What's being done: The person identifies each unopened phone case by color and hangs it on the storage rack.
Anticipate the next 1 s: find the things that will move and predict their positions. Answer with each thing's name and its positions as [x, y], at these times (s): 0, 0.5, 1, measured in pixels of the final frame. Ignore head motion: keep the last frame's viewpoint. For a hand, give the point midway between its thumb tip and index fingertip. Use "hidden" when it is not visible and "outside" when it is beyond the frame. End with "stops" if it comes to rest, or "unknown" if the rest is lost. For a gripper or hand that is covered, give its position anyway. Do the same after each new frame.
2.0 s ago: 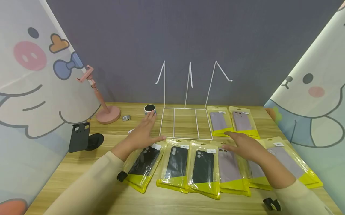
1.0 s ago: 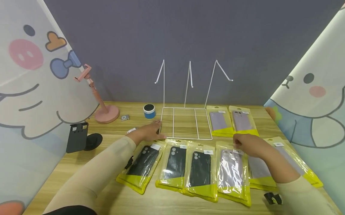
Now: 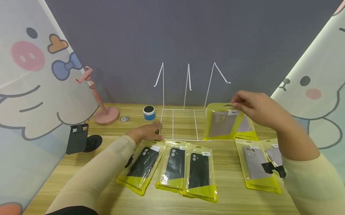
purple phone case in yellow pouch: [223, 122] [222, 104] [221, 101]
right hand: [235, 106] [237, 84] [231, 76]

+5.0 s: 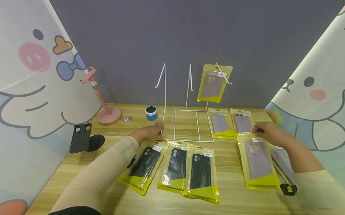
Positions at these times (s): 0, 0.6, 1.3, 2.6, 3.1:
purple phone case in yellow pouch: [258, 161] [243, 147] [230, 118] [215, 91] [214, 88]
right hand: [258, 136] [253, 125] [247, 96] [227, 69] [225, 64]

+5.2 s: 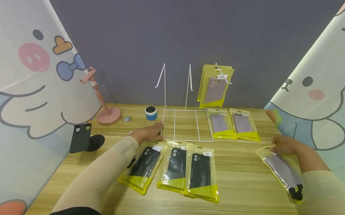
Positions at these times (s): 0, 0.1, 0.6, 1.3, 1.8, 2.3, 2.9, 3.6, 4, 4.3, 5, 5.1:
purple phone case in yellow pouch: [282, 170] [281, 171] [260, 162] [232, 138] [223, 117] [221, 104] [218, 95] [217, 92] stops
purple phone case in yellow pouch: [243, 124] [243, 124] [243, 124] [243, 124] [243, 124] [243, 124] [243, 124] [243, 124] [243, 124] [243, 125] [252, 150] [252, 150]
right hand: [277, 151] [277, 151] [262, 138] [245, 122] [239, 99] [238, 84] [231, 75] [243, 82] [243, 114] [242, 128] [251, 130] [253, 131]

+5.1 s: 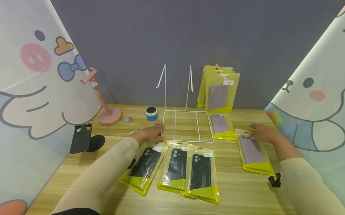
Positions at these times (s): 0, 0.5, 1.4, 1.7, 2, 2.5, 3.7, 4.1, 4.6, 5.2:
purple phone case in yellow pouch: [253, 150] [252, 154] [232, 129] [230, 121] [226, 108] [221, 102] [221, 98] stops
purple phone case in yellow pouch: [221, 125] [221, 125] [221, 125] [221, 125] [221, 125] [221, 125] [221, 125] [224, 126] [237, 142] [241, 148]
right hand: [253, 132] [258, 137] [248, 111] [246, 98] [242, 86] [236, 81] [239, 119] [229, 136] [244, 153] [246, 131]

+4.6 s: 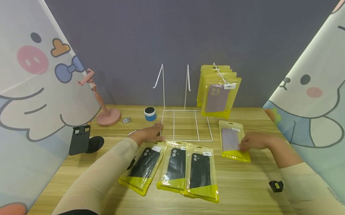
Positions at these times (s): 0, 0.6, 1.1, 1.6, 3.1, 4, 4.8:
purple phone case in yellow pouch: [232, 140] [237, 145] [236, 149] [237, 145] [219, 101] [218, 97] [219, 97]
right hand: [243, 151] [244, 130] [247, 134] [249, 125] [232, 84] [236, 75] [221, 128]

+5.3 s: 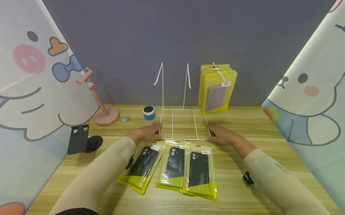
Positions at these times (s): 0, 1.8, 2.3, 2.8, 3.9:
black phone case in yellow pouch: [199, 170] [200, 154] [168, 118] [160, 103] [162, 89]
left hand: [161, 131] [189, 135] [150, 100] [140, 84] [147, 67]

